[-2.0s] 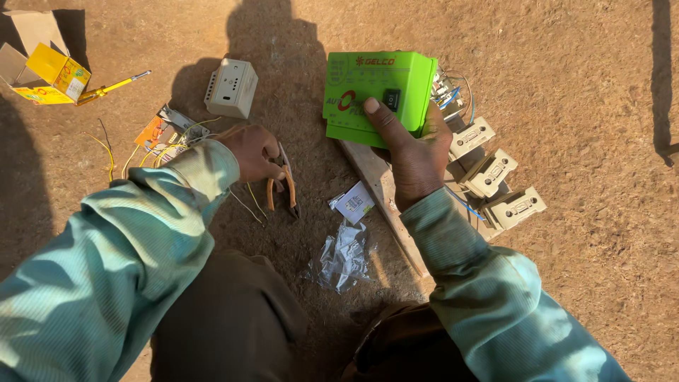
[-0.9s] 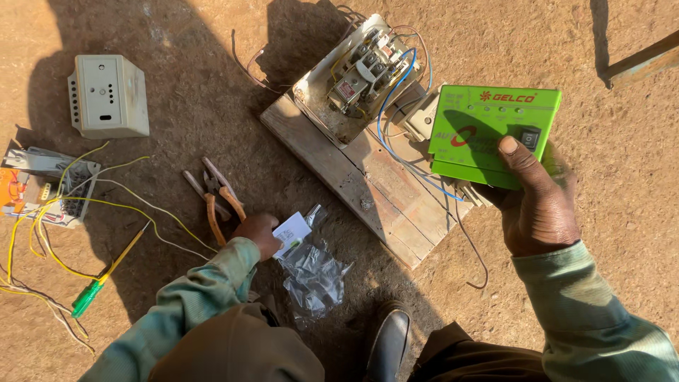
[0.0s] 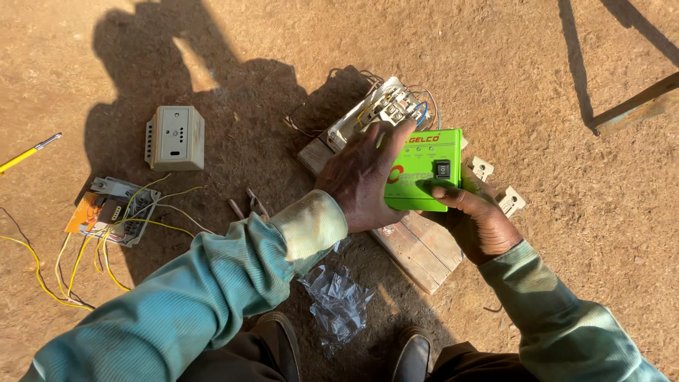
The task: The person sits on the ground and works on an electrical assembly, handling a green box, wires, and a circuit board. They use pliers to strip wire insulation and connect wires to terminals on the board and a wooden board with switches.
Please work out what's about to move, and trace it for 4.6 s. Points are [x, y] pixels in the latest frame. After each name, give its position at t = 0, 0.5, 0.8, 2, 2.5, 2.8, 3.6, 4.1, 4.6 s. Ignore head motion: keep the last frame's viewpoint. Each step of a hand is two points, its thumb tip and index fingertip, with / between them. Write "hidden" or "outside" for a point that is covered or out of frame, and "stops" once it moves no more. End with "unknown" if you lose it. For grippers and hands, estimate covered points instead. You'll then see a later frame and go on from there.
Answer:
green Gelco box: [420, 170] [346, 222] [340, 240] [341, 230] [351, 231] [360, 236] [430, 199] [428, 196] [426, 193]
left hand: [409, 203]/[409, 120] [335, 238]/[341, 191] [328, 260]/[332, 216] [335, 252]/[332, 211] [333, 250]/[347, 201] [339, 248]/[365, 204] [423, 232]/[416, 170] [443, 213]/[412, 172] [441, 215]/[411, 168]
right hand: [439, 190]/[428, 159] [468, 233]/[469, 205] [445, 222]/[451, 189] [467, 158]/[487, 135] [443, 184]/[476, 143] [447, 191]/[477, 155] [468, 178]/[500, 148] [473, 172]/[496, 149] [472, 176]/[496, 154]

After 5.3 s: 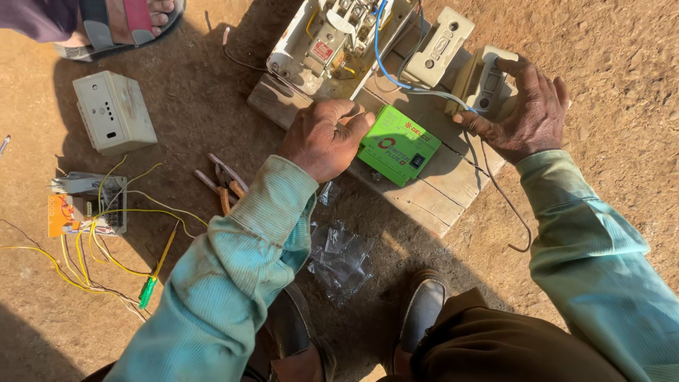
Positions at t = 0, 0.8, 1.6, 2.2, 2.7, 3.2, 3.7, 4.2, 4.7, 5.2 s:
green Gelco box: [399, 145] [360, 144] [352, 155] [363, 131] [209, 198] [92, 278] [68, 296] outside stops
grey and orange circuit board unit: [88, 205] [88, 205] [88, 205] [88, 205] [88, 205] [88, 205] [88, 205] [88, 205] [65, 182] [40, 171]
single pale yellow wire: [172, 209] [172, 209] [172, 209] [172, 209] [172, 209] [172, 209] [172, 209] [168, 152] [150, 209] [75, 227]
left hand: [373, 113]/[355, 106] [214, 358]/[218, 277] [189, 302]/[187, 234] [188, 195]/[190, 156] [256, 200]/[281, 172] [154, 258]/[167, 244] [138, 262]/[115, 257] [151, 169]/[140, 152] [58, 162]/[76, 198] outside
right hand: [448, 118]/[496, 60] [367, 176]/[378, 105] [371, 190]/[381, 122] [389, 159]/[403, 100] [303, 218]/[245, 149] [375, 200]/[353, 167] [395, 177]/[379, 147] [394, 176]/[383, 155] [364, 170]/[357, 153] [364, 174]/[357, 152]

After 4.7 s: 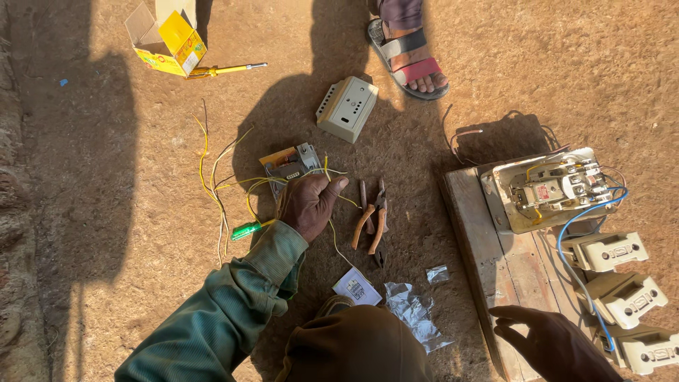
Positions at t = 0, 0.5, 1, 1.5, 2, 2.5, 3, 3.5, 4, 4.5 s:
orange-handled pliers: [372, 221] [372, 221] [372, 221] [372, 221] [372, 221] [372, 221] [372, 231] [339, 203] [303, 161] [289, 155]
grey and orange circuit board unit: [292, 170] [304, 163] [287, 170] [305, 183] [305, 183] [305, 183] [305, 183] [305, 183] [305, 183] [311, 158]
single pale yellow wire: [333, 233] [323, 228] [322, 245] [349, 234] stops
left hand: [345, 179]/[320, 200] [295, 131]/[301, 163] [342, 173]/[346, 184] [343, 243]/[346, 245] [337, 210]/[331, 210] [330, 210]/[328, 194] [381, 243]/[372, 206] [330, 165]/[334, 170] [304, 162]/[300, 150] [292, 152]/[286, 151]
right hand: [498, 333]/[493, 313] [499, 337]/[496, 313] [494, 326]/[491, 306] [492, 330]/[491, 309] [479, 329]/[475, 309] [471, 342]/[467, 320] [475, 375]/[475, 351] [503, 364]/[495, 339] [493, 351]/[489, 328] [498, 353]/[491, 326]

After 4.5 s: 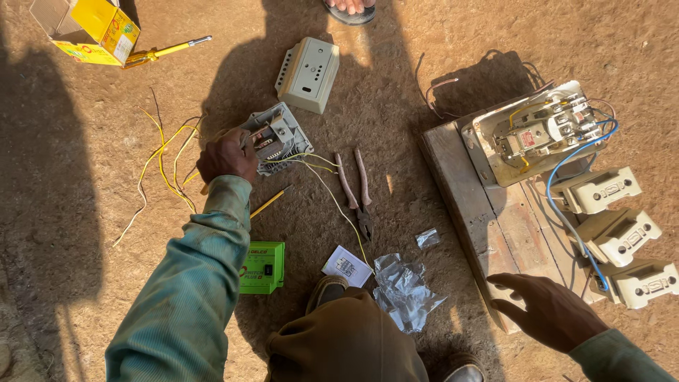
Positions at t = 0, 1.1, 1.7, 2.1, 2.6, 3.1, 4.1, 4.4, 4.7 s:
orange-handled pliers: [250, 139] [296, 129] [334, 192] [313, 239] [328, 253] [344, 252] [354, 237] [355, 241] [365, 237]
grey and orange circuit board unit: [276, 138] [401, 106] [356, 208] [357, 200] stops
single pale yellow wire: [345, 215] [445, 191] [397, 235] [387, 252] [392, 263] [394, 263] [392, 261] [393, 259] [383, 257]
left hand: [253, 135]/[247, 134] [325, 114]/[324, 107] [342, 190]/[332, 191] [334, 206]/[334, 195] [346, 237]/[350, 237] [360, 261]/[360, 264] [365, 245]/[347, 244] [377, 240]/[362, 262] [387, 255]/[364, 259]
right hand: [494, 306]/[485, 281] [441, 214]/[442, 171] [404, 242]/[399, 234] [392, 248]/[385, 244] stops

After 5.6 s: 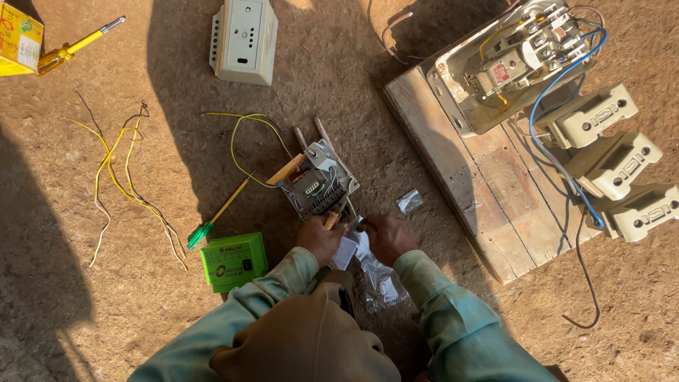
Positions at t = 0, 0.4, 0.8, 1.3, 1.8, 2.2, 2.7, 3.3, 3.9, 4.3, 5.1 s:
orange-handled pliers: [332, 219] [335, 216] [335, 223] [336, 221] [342, 221] [343, 222] [343, 223] [343, 224] [343, 224] [298, 180] [153, 128]
grey and orange circuit board unit: [315, 180] [315, 180] [315, 180] [315, 180] [315, 180] [315, 180] [315, 180] [315, 180] [315, 180] [326, 174] [190, 117]
single pale yellow wire: [356, 218] [349, 218] [424, 238] [401, 226] [363, 206] [362, 204] [362, 203] [364, 203] [385, 185] [410, 206] [629, 250]
left hand: [352, 222]/[339, 238] [349, 216]/[341, 235] [347, 222]/[340, 233] [343, 217]/[338, 227] [353, 214]/[345, 229] [357, 220]/[351, 234] [359, 224]/[353, 232] [362, 220]/[352, 241] [362, 215]/[353, 220] [299, 173]/[291, 162] [155, 128]/[147, 127]
right hand: [362, 213]/[356, 217] [346, 221]/[342, 228] [361, 208]/[359, 195] [352, 194]/[352, 200] [357, 198]/[356, 201] [361, 200]/[358, 204] [361, 198]/[358, 198] [363, 200]/[360, 201] [381, 183]/[379, 189] [399, 169]/[390, 174] [594, 200]/[590, 201]

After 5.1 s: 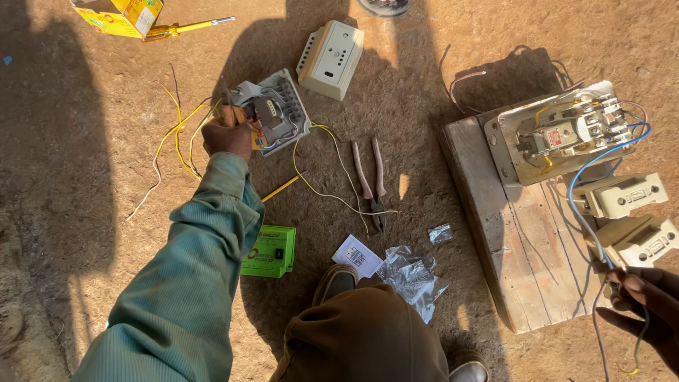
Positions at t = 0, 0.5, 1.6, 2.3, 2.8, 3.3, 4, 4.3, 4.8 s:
green Gelco box: [267, 251] [267, 251] [297, 236] [408, 220] [397, 218] stops
orange-handled pliers: [231, 115] [236, 116] [321, 190] stops
grey and orange circuit board unit: [269, 112] [261, 104] stops
single pale yellow wire: [645, 322] [593, 330] [584, 339] hidden hidden hidden [509, 314] [490, 308] [495, 310]
bunch of yellow wires: [178, 143] [178, 143] [178, 143] [178, 143] [178, 144] [155, 131] [353, 156] [478, 261] [500, 232]
left hand: [253, 113]/[245, 110] [258, 100]/[250, 106] [304, 260]/[290, 205] [399, 243]/[403, 197] [192, 172]/[183, 171] [131, 150]/[119, 149] [337, 212]/[350, 219] [439, 281]/[440, 291] [468, 258]/[465, 262]
right hand: [618, 268]/[612, 270] [589, 297]/[591, 295] [608, 282]/[605, 283] [548, 240]/[547, 248] unknown

